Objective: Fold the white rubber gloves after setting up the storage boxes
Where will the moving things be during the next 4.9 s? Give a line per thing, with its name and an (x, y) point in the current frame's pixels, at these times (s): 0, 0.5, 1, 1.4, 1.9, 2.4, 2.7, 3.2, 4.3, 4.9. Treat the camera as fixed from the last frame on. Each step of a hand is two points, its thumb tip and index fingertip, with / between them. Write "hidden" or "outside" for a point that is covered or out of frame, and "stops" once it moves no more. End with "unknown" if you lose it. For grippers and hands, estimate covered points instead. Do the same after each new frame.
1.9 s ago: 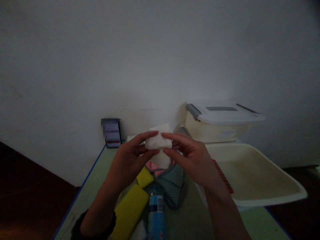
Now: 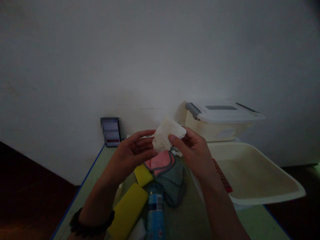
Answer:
white rubber glove: (167, 135) (163, 137) (163, 136) (166, 135) (165, 138) (163, 143) (162, 143) (161, 144) (158, 144) (159, 148)
left hand: (160, 152)/(157, 134) (160, 145)/(149, 140) (161, 144)/(153, 141) (159, 145)/(153, 135) (162, 151)/(159, 146) (160, 150)/(158, 144) (161, 153)/(156, 145) (163, 149)/(162, 148) (160, 144)/(158, 150) (160, 153)/(160, 154)
right hand: (168, 136)/(167, 133) (161, 144)/(163, 132) (164, 144)/(163, 132) (164, 143)/(167, 131) (162, 143)/(163, 134) (161, 146)/(162, 135) (163, 144)/(163, 136) (162, 145)/(163, 136) (161, 149)/(161, 141) (160, 146)/(158, 144)

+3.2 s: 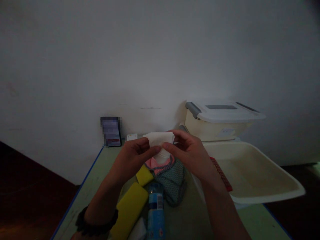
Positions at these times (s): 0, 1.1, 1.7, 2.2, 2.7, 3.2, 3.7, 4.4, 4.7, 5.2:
white rubber glove: (161, 143) (158, 144) (160, 147) (157, 153) (158, 155) (155, 147) (155, 147) (154, 154) (155, 157) (156, 146)
left hand: (163, 149)/(163, 147) (160, 143)/(158, 150) (160, 153)/(160, 153) (154, 155)/(152, 145) (150, 152)/(153, 149) (152, 148)/(151, 140) (159, 152)/(157, 146) (151, 155)/(153, 153) (153, 155)/(155, 151) (156, 145)/(158, 144)
right hand: (162, 145)/(163, 136) (161, 148)/(161, 141) (161, 146)/(159, 144) (167, 151)/(162, 144) (168, 149)/(158, 153) (157, 148)/(156, 142) (159, 149)/(160, 141) (162, 153)/(159, 146) (163, 155)/(159, 148) (159, 145)/(158, 139)

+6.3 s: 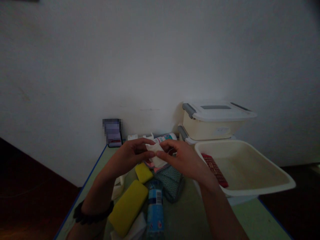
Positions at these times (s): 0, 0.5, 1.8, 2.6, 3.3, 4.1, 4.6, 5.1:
white rubber glove: (157, 154) (172, 153) (225, 152) (198, 140) (196, 154) (233, 158) (223, 164) hidden
left hand: (155, 155)/(156, 146) (167, 152)/(166, 144) (213, 158)/(209, 152) (188, 142)/(189, 140) (194, 149)/(192, 145) (206, 159)/(207, 157) (208, 162)/(209, 161) (208, 162)/(210, 162)
right hand: (156, 153)/(156, 154) (170, 152)/(169, 155) (228, 154)/(228, 152) (199, 147)/(202, 143) (200, 155)/(203, 151) (231, 154)/(228, 154) (223, 162)/(217, 164) unknown

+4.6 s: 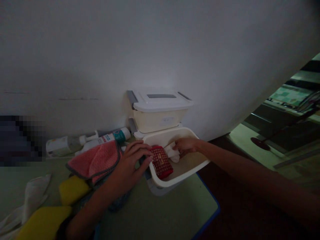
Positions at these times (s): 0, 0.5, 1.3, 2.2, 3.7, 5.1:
white rubber glove: (172, 153) hidden hidden hidden (168, 158) (168, 158)
white rubber glove: (29, 203) (29, 203) (29, 203) (12, 227) (98, 187) (97, 195)
left hand: (151, 158)/(154, 157) (151, 158)/(154, 157) (84, 175)/(90, 172) (41, 187)/(47, 181) (89, 172)/(88, 163) (90, 176)/(86, 169)

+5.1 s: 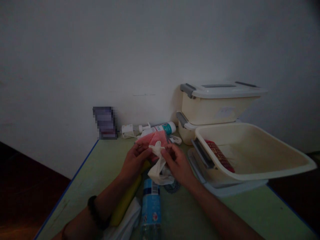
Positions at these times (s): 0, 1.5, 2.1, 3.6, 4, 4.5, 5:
white rubber glove: (159, 167) (159, 167) (159, 167) (157, 170) (155, 170) (143, 139) (114, 136)
left hand: (154, 150)/(149, 145) (160, 161)/(156, 149) (152, 149)/(151, 150) (153, 150)/(151, 151) (154, 152)/(152, 153) (142, 116)/(138, 115) (129, 110)/(127, 107)
right hand: (161, 150)/(162, 153) (162, 150)/(162, 150) (164, 148)/(165, 150) (162, 155)/(162, 150) (159, 155)/(163, 156) (157, 117)/(162, 112) (146, 115)/(147, 109)

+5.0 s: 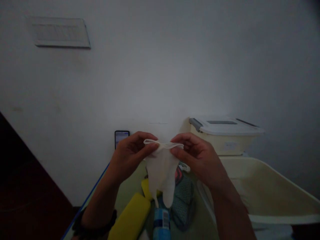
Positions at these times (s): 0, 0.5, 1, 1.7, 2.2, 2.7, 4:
white rubber glove: (162, 170) (164, 185) (164, 189) (164, 185) (163, 186) stops
left hand: (160, 147)/(157, 144) (154, 165)/(152, 162) (154, 163)/(152, 162) (154, 161)/(153, 161) (153, 160)/(152, 159) (157, 171)/(167, 162) (164, 164)/(164, 163)
right hand: (170, 150)/(169, 145) (172, 167)/(174, 163) (170, 180)/(180, 173) (175, 171)/(180, 167) (174, 172)/(179, 167) (170, 163)/(172, 162) (169, 162)/(170, 164)

